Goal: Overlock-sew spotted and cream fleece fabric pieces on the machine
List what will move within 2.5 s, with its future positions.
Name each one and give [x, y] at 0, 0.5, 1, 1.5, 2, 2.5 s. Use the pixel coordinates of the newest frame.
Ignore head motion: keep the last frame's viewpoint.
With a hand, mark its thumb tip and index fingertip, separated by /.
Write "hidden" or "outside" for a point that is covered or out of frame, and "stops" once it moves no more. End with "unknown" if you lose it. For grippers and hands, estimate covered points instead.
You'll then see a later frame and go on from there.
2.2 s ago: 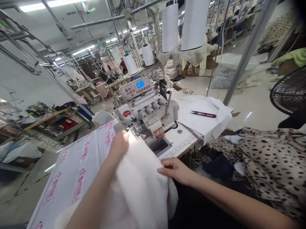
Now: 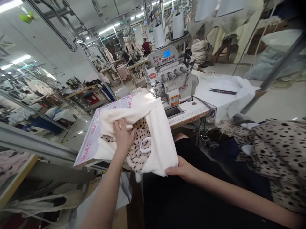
cream and spotted fleece piece: [140, 132] [141, 131] [143, 136] [149, 132] [154, 131] [154, 132]
left hand: [134, 129]/[122, 119] [103, 119]/[103, 121] [163, 160]/[164, 154] [168, 162]/[175, 158] [172, 163]/[179, 159] [175, 164]/[178, 162]
right hand: [167, 171]/[160, 163] [170, 177]/[164, 174] [171, 175]/[168, 175] [175, 163]/[177, 169] [179, 164]/[183, 170] [186, 162]/[184, 170]

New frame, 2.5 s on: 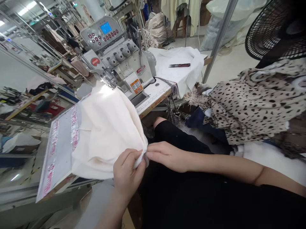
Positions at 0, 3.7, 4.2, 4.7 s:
cream and spotted fleece piece: [108, 134] [89, 114] [81, 111] [89, 113]
right hand: [148, 153]/[150, 160] [134, 107]/[133, 111] [124, 97]/[120, 100] [126, 101]/[125, 99]

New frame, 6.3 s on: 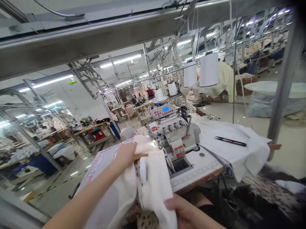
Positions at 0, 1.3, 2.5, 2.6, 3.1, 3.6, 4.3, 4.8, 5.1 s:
cream and spotted fleece piece: [141, 178] [148, 173] [155, 175] [155, 176] [157, 174] [155, 174] [155, 173] [154, 174] [150, 171]
left hand: [143, 155]/[136, 152] [162, 203]/[160, 186] [165, 154]/[164, 153] [162, 153]/[162, 154] [163, 158]/[166, 155] [156, 155]/[157, 152] [154, 153]/[154, 150] [150, 142]/[151, 143] [158, 218]/[156, 207]
right hand: [166, 214]/[149, 204] [172, 189]/[172, 173] [171, 186]/[179, 194] [171, 187]/[180, 195] [175, 187]/[187, 195] [170, 176]/[178, 179] [173, 169]/[179, 174] [167, 157]/[171, 160] [171, 208]/[168, 201]

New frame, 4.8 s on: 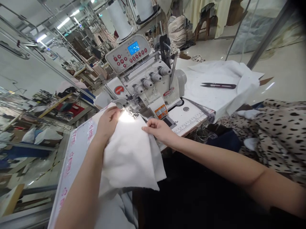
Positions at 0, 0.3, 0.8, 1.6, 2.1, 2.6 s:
cream and spotted fleece piece: [130, 151] [125, 148] [127, 157] [133, 177] [134, 176] [132, 178]
left hand: [117, 113]/[121, 114] [141, 189]/[136, 185] [152, 206]/[151, 202] outside outside outside
right hand: [143, 129]/[148, 129] [153, 178]/[150, 169] [162, 199]/[156, 188] outside outside outside

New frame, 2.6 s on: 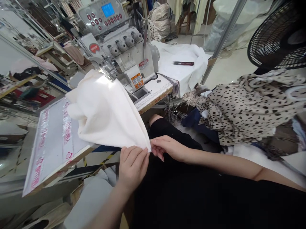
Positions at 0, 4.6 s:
cream and spotted fleece piece: [106, 113] [84, 97]
left hand: [145, 154]/[148, 152] [109, 107]/[108, 110]
right hand: [149, 140]/[154, 153] [119, 83]/[115, 85]

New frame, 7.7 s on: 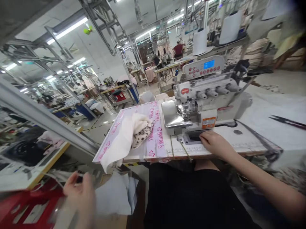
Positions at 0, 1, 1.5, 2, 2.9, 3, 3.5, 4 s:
cream and spotted fleece piece: [129, 137] [136, 227] outside outside [62, 221] [64, 222] outside outside
left hand: [96, 175]/[81, 167] outside outside unknown
right hand: [201, 137]/[200, 139] outside outside unknown

